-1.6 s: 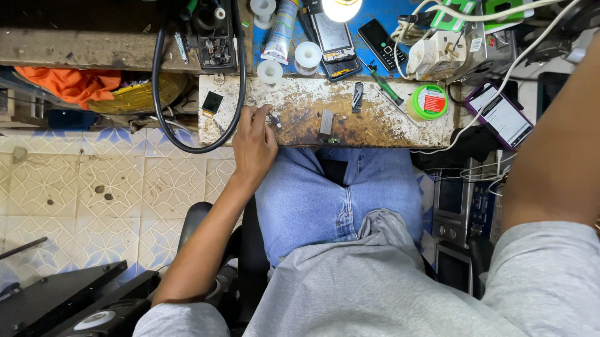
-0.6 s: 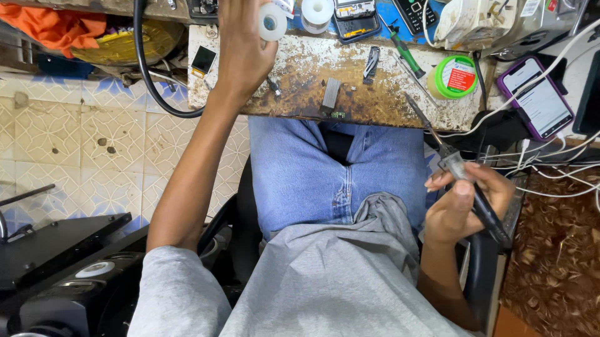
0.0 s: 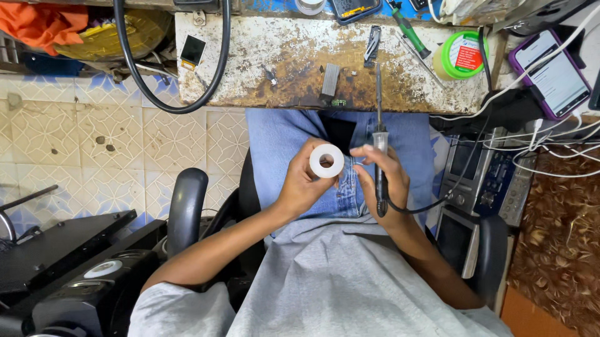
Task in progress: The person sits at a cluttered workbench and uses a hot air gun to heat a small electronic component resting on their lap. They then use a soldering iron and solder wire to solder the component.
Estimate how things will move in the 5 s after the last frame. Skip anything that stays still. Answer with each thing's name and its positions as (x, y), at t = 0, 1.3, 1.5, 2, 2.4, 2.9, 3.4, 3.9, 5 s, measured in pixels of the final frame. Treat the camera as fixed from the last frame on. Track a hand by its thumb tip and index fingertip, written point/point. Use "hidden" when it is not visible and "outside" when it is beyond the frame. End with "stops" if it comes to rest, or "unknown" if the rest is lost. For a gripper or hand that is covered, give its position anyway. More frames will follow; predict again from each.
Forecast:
soldering iron with black handle: (381, 142) (378, 146) (381, 141) (423, 128) (427, 121) (407, 121) (404, 120) (403, 122) (400, 123)
white solder wire spool: (326, 161) (310, 157) (310, 158) (313, 143) (314, 137) stops
left hand: (340, 171)/(336, 156) (342, 163)/(339, 151) (340, 161)/(342, 155) (330, 123)/(323, 128) (328, 118)/(318, 125) stops
right hand: (354, 164)/(365, 144) (352, 158)/(361, 149) (354, 154)/(364, 144) (420, 160)/(435, 129) (431, 132)/(439, 123) (419, 123)/(418, 120) (415, 118)/(415, 118) (415, 122)/(415, 115) (410, 126)/(412, 120)

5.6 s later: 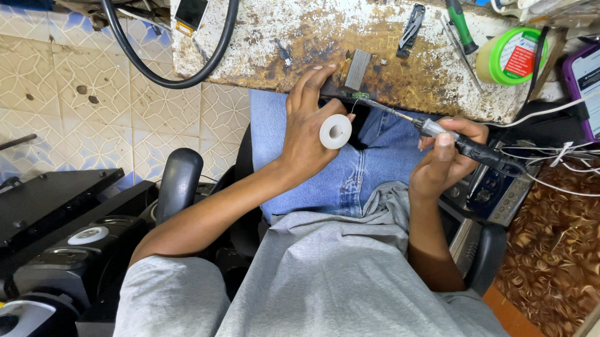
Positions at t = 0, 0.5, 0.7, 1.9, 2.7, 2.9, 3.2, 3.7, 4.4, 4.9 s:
soldering iron with black handle: (434, 129) (432, 129) (432, 130) (419, 153) (409, 152) (408, 151) stops
right hand: (446, 136)/(448, 126) (446, 136)/(447, 127) (444, 137)/(447, 128) (423, 167)/(435, 160) (412, 165)/(419, 159) (413, 165)/(419, 158) (416, 162)/(423, 155) (420, 161)/(426, 155) (426, 156)/(430, 152) (420, 159)/(426, 152)

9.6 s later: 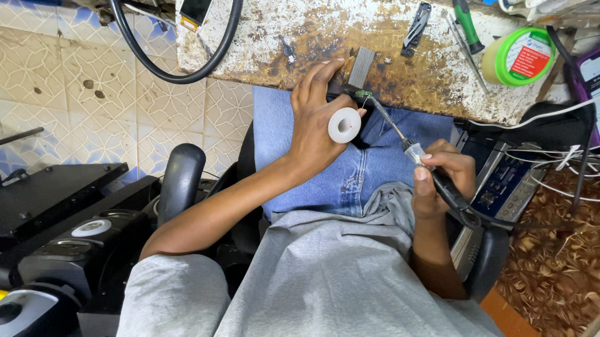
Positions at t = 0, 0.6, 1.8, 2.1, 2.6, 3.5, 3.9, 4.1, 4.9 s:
soldering iron with black handle: (416, 154) (415, 152) (411, 151) (412, 151) (415, 157) (403, 157) stops
white solder wire spool: (344, 124) (346, 124) (347, 124) (346, 124) (344, 124) (333, 128) (333, 130) stops
left hand: (367, 112)/(353, 114) (368, 111)/(352, 115) (367, 110)/(352, 115) (368, 110)/(352, 115) (366, 112)/(352, 114) (354, 112)/(342, 114) stops
right hand: (422, 167)/(430, 161) (421, 166)/(429, 159) (417, 165)/(425, 158) (418, 166)/(425, 158) (422, 172)/(427, 164) (404, 172)/(413, 163) (404, 169)/(412, 161) (404, 170)/(413, 161) (410, 167)/(420, 161)

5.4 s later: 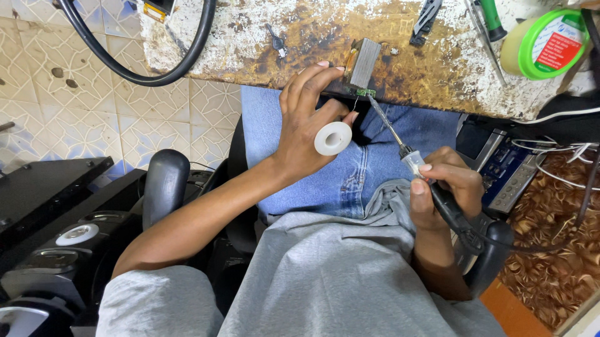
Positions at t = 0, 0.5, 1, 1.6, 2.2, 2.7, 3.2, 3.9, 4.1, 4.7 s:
soldering iron with black handle: (414, 163) (428, 164) (501, 188) hidden outside (506, 144) (476, 128) (469, 122) stops
white solder wire spool: (333, 139) (333, 139) (315, 136) (313, 90) (316, 66) (309, 61) stops
left hand: (355, 113)/(343, 118) (356, 112)/(344, 118) (352, 106)/(339, 105) (345, 89)/(328, 44) (306, 72)/(329, 29) (356, 134)/(358, 120) (352, 112)/(357, 93) stops
right hand: (419, 181)/(430, 170) (442, 179)/(451, 169) (504, 218)/(523, 205) unknown

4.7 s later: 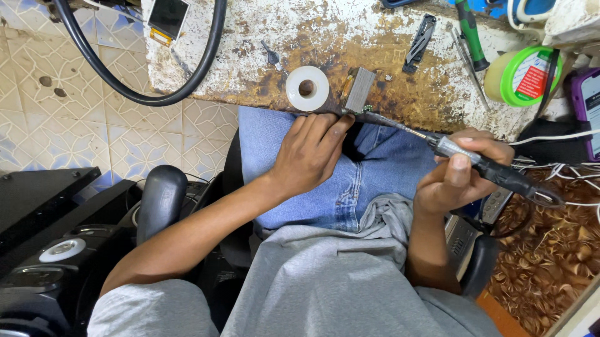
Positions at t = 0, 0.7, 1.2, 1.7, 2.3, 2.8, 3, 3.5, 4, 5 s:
soldering iron with black handle: (454, 151) (448, 149) (453, 151) (450, 145) (483, 155) (504, 168) (513, 172) (498, 165) (462, 158) (455, 155)
small gray metal block: (360, 91) (360, 91) (360, 91) (360, 91) (360, 91) (361, 73) (363, 57) stops
left hand: (342, 134)/(352, 117) (340, 135)/(351, 120) (340, 135)/(352, 119) (339, 136)/(351, 120) (366, 132)/(387, 96) (350, 96)/(386, 49) (373, 76)/(408, 55) (354, 120)/(353, 103) (350, 121)/(356, 101) (359, 122)/(361, 102)
right hand: (460, 156)/(465, 148) (454, 156)/(462, 146) (459, 158)/(466, 149) (458, 152)/(462, 143) (492, 166)/(499, 154) (515, 182)/(519, 168) (523, 183)/(526, 171) (506, 175)/(508, 162) (472, 164)/(474, 153) (463, 161)/(469, 151)

